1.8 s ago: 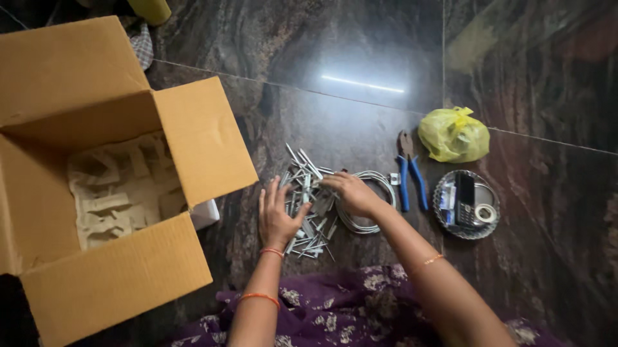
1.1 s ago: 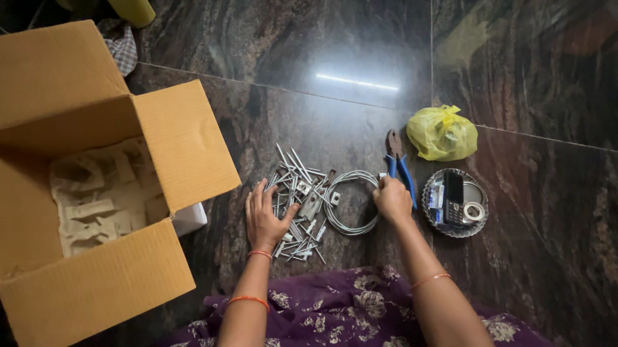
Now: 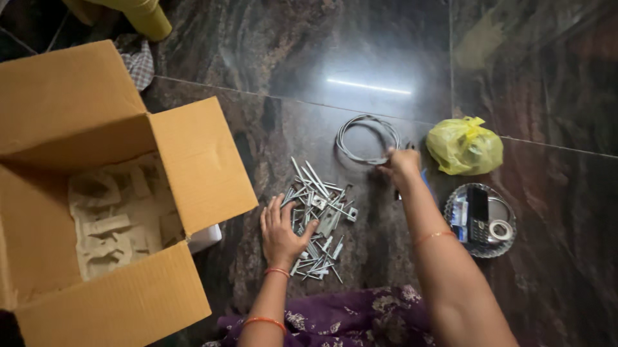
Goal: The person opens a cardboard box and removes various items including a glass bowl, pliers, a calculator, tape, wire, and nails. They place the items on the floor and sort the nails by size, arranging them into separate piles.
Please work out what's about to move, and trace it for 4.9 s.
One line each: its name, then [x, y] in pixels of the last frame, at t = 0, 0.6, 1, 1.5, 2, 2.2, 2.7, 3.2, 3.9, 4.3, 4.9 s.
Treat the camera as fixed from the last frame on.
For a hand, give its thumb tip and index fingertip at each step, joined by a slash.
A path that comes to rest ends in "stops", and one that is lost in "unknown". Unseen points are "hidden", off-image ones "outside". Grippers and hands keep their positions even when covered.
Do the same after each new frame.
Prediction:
coiled metal wire: [368, 140] [352, 116] stops
small square metal bracket: [409, 147] hidden hidden hidden hidden hidden [365, 223] stops
left hand: [316, 221]/[293, 204] [316, 224]/[294, 205] [315, 225]/[295, 204] [297, 217]/[293, 203] [297, 216]/[290, 205] [299, 216]/[293, 200] [305, 218]/[297, 202] [306, 219]/[296, 203] [303, 217]/[295, 202] [290, 211]/[287, 200] [301, 236]/[289, 209]
right hand: [389, 149]/[387, 152] [397, 188]/[400, 180] [355, 197]/[352, 191] [305, 198]/[311, 179] [305, 211]/[299, 182] [320, 219]/[311, 197] [342, 165]/[347, 145] [394, 185]/[400, 170] [338, 201]/[336, 184] [322, 277]/[316, 228] [332, 262]/[331, 217]

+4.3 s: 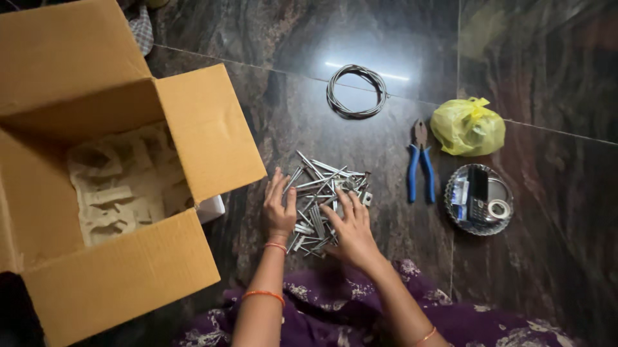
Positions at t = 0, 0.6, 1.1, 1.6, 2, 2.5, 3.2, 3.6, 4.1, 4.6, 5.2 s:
left hand: [292, 187]/[289, 177] [302, 213]/[290, 186] [301, 212]/[293, 189] [298, 209]/[292, 188] [304, 212]/[294, 187] [274, 195]/[284, 182] [292, 202]/[285, 187] [307, 221]/[288, 203] [349, 293]/[335, 288] [324, 252]/[317, 249] [313, 254]/[283, 225]
right hand: [323, 251]/[318, 204] [332, 237]/[333, 194] [334, 239]/[340, 193] [322, 239]/[327, 196] [338, 236]/[340, 189] [313, 239]/[322, 199] [350, 253]/[364, 220] [355, 223]/[365, 204] [353, 224]/[366, 213] [346, 212]/[355, 207] [343, 224]/[349, 179]

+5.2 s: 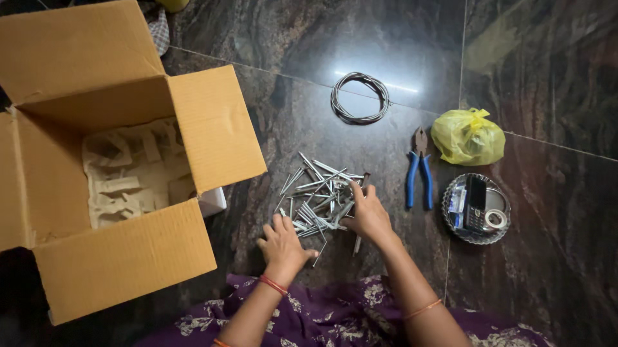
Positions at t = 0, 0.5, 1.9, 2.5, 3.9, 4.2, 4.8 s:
left hand: [314, 255]/[286, 225] [302, 230]/[291, 217] [296, 221]/[294, 203] [304, 227]/[296, 201] [317, 226]/[300, 196] stops
right hand: [345, 227]/[353, 183] [345, 225]/[355, 198] [341, 201]/[340, 192] [343, 215]/[329, 202] [343, 208]/[326, 184] [351, 209]/[335, 196] [362, 198]/[348, 192]

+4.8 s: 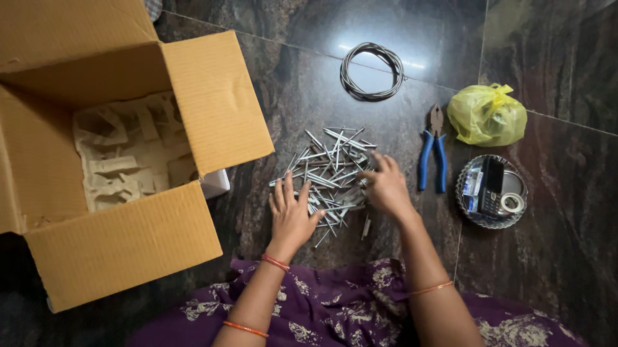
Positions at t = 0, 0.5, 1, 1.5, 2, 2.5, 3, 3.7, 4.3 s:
pile of silver nails and hardware: [332, 180] [333, 180] [333, 184] [339, 185] [340, 187] [341, 185] stops
left hand: [323, 212]/[307, 182] [324, 213]/[306, 183] [325, 212]/[299, 175] [339, 220]/[317, 184] [317, 198]/[296, 175] [317, 198]/[296, 174] [335, 179]/[319, 161] [344, 194]/[327, 174] [325, 183]/[327, 173]
right hand: [372, 182]/[358, 175] [380, 180]/[376, 174] [334, 173]/[328, 156] [349, 174]/[349, 160] [339, 194]/[340, 184] [334, 196]/[334, 190] [336, 201]/[333, 190] [356, 174]/[356, 168] [334, 190]/[329, 177]

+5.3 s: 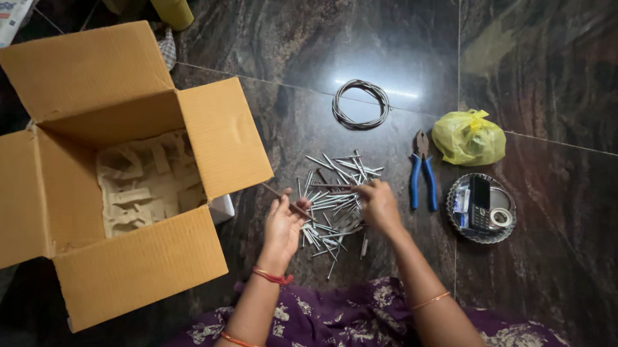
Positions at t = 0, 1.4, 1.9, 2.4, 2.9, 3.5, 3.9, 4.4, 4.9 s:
long rusty nail: [288, 201] [292, 202] [291, 203] [287, 211] [296, 210] [301, 215] [303, 215] [302, 209] [301, 205]
long rusty nail: hidden hidden hidden hidden hidden hidden [346, 173] [318, 191] [312, 199]
left hand: [283, 197]/[289, 192] [290, 197]/[301, 197] [290, 197]/[299, 195] [284, 199]/[289, 198] [296, 202]/[303, 202] [301, 206]/[309, 206] [301, 208]/[304, 202] [298, 204]/[307, 198] [296, 199]/[307, 192]
right hand: [360, 196]/[352, 188] [339, 218]/[338, 194] [333, 240]/[318, 206] [353, 201]/[353, 196] [351, 204]/[337, 189] [356, 184]/[359, 177] [365, 176]/[366, 176] [330, 211]/[322, 204] [323, 219]/[317, 213]

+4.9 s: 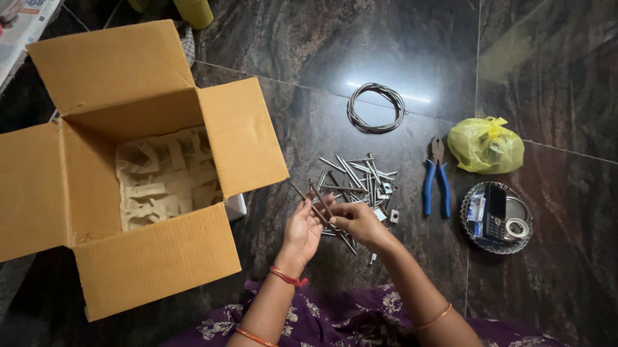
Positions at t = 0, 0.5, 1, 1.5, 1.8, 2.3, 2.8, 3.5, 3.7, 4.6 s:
long rusty nail: [322, 200] [318, 206] [318, 212] [316, 217] [314, 217] [311, 216] [320, 218] [320, 219] [320, 215] [315, 215]
long rusty nail: [345, 188] [345, 188] [345, 188] [345, 188] [340, 188] [341, 196] [350, 178] [343, 180] [333, 192] [319, 213]
left hand: [306, 199]/[317, 193] [305, 199]/[315, 194] [311, 201]/[314, 192] [309, 204]/[308, 196] [309, 204]/[308, 196] [307, 206]/[305, 197] [313, 205]/[316, 197] [307, 202]/[316, 198] [299, 198]/[316, 199] [294, 197]/[310, 198]
right hand: [332, 221]/[327, 214] [332, 221]/[332, 212] [374, 188]/[377, 183] [348, 206]/[348, 189] [352, 207]/[348, 188] [353, 204]/[349, 195] [352, 188]/[355, 185] [344, 195]/[334, 195] [335, 212]/[337, 197] [351, 199]/[352, 193]

